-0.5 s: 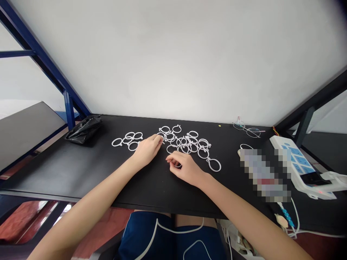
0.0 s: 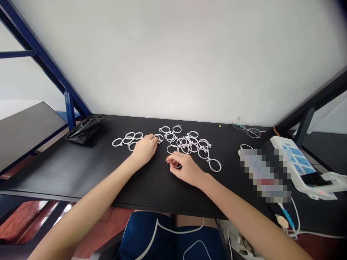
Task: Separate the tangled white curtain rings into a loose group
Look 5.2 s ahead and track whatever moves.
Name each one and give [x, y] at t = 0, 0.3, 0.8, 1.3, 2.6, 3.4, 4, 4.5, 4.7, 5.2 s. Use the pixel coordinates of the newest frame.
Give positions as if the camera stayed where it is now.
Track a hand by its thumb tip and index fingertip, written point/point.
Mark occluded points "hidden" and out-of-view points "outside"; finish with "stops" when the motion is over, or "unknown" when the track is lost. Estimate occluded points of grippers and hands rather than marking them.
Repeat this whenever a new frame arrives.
white curtain ring: [158, 138] [162, 141] [169, 145] [173, 146] [173, 144] [171, 147] [172, 148] [171, 147] stops
left hand: [156, 142]/[157, 142] [160, 145]/[163, 146] [166, 148]/[170, 147] [173, 151]/[173, 144] [169, 148]/[170, 147] [169, 151]/[173, 149] [173, 153]/[177, 146] [172, 153]/[177, 143] [173, 153]/[177, 144] [175, 156]/[175, 139]
right hand: [173, 165]/[167, 165] [172, 163]/[167, 165] [179, 152]/[173, 151] [175, 150]/[179, 143] [176, 149]/[180, 146] [172, 153]/[174, 149] [173, 152]/[169, 155] [175, 152]/[174, 148] stops

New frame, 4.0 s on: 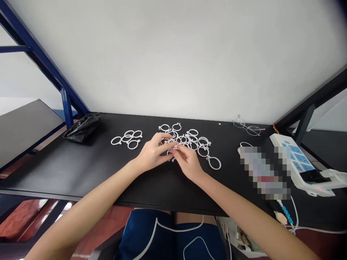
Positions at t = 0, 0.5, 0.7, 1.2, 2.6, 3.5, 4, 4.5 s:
white curtain ring: [172, 146] [171, 145] [171, 146] [169, 146] [171, 151] [172, 152] [164, 146] [163, 147]
left hand: [173, 151]/[177, 144] [172, 151]/[177, 142] [172, 151]/[177, 142] [175, 154]/[175, 137] [174, 149]/[169, 156] [174, 148]/[168, 159] [163, 138]/[161, 155] [165, 138]/[162, 157]
right hand: [173, 150]/[169, 153] [175, 150]/[174, 146] [177, 149]/[174, 146] [177, 148]/[175, 147] [178, 152]/[180, 161] [179, 152]/[181, 161] [179, 152]/[181, 161] [174, 155]/[180, 163]

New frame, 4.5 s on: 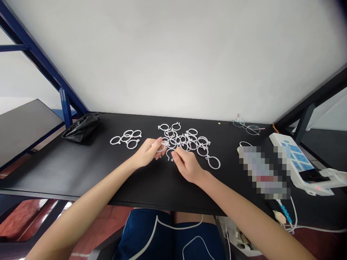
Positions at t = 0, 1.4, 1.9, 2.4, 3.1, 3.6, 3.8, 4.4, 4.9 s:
white curtain ring: [162, 147] [137, 129] stops
white curtain ring: [171, 154] [171, 154] [170, 154] [170, 154] [174, 148] [173, 148] [172, 148] stops
left hand: [164, 138]/[161, 157] [134, 126]/[139, 126] [137, 127]/[140, 126] [143, 126]/[149, 126] [179, 157]/[181, 139] [178, 156]/[179, 140] [177, 154]/[178, 141] [174, 153]/[175, 145] [174, 152]/[175, 144]
right hand: [173, 155]/[179, 162] [168, 160]/[171, 163] [169, 162]/[169, 160] [169, 159]/[165, 157] [183, 142]/[181, 142] [183, 142]/[181, 142] [181, 140]/[180, 142] [186, 135]/[186, 150] [180, 146]/[179, 151]

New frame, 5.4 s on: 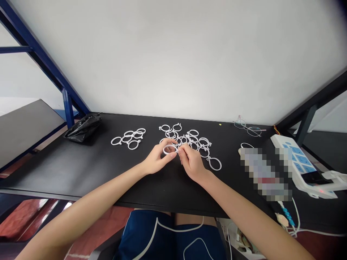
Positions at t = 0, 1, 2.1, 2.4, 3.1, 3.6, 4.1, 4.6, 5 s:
white curtain ring: [170, 149] [169, 149] [169, 149] [169, 149] [170, 149] [173, 149] [174, 147] [157, 132] [139, 131]
left hand: [175, 152]/[177, 145] [174, 149]/[175, 150] [174, 149]/[174, 152] [174, 149]/[174, 152] [174, 149]/[177, 150] [177, 152]/[177, 151] [175, 147]/[174, 156] [161, 134]/[168, 142] [145, 133]/[154, 131]

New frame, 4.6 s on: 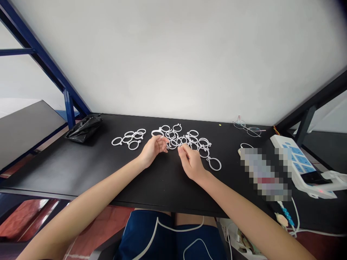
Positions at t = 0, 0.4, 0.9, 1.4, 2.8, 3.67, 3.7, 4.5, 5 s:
white curtain ring: [157, 133] [139, 132] [142, 134] [142, 134] [142, 134] [142, 134] [142, 134] hidden hidden
white curtain ring: [215, 164] [215, 164] [215, 164] [215, 164] [215, 171] [182, 139] [183, 137] [181, 80] [178, 81]
left hand: [161, 135]/[168, 142] [145, 133]/[154, 131] [144, 132]/[156, 127] [142, 130]/[155, 128] [158, 132]/[167, 136] [186, 150]/[185, 142] [187, 148]/[186, 139] [192, 104]/[199, 87] [201, 103]/[189, 90]
right hand: [179, 148]/[185, 159] [179, 149]/[181, 158] [178, 150]/[179, 159] [177, 151]/[178, 159] [210, 167]/[212, 161] [186, 136]/[192, 138] [187, 134]/[193, 137] [198, 97]/[193, 90] [198, 94]/[192, 86]

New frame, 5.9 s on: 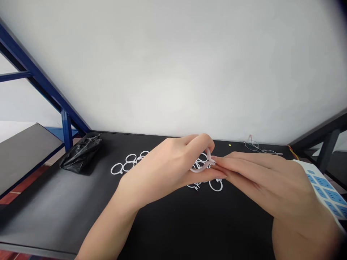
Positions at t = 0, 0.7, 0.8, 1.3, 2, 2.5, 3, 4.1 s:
white curtain ring: [199, 159] [194, 160] [193, 160] [170, 172] hidden hidden hidden hidden
left hand: [222, 175]/[206, 156] [218, 177]/[201, 160] [216, 176]/[200, 158] [184, 145]/[171, 146] [182, 151]/[170, 160] [184, 152]/[174, 158] [192, 146]/[185, 147] [185, 119]/[198, 141]
right hand: [224, 167]/[216, 169] [217, 170]/[202, 170] [216, 171]/[203, 171] [182, 168]/[185, 176] [161, 172]/[165, 176] [175, 168]/[176, 170] [179, 156]/[183, 161] [193, 154]/[202, 149]

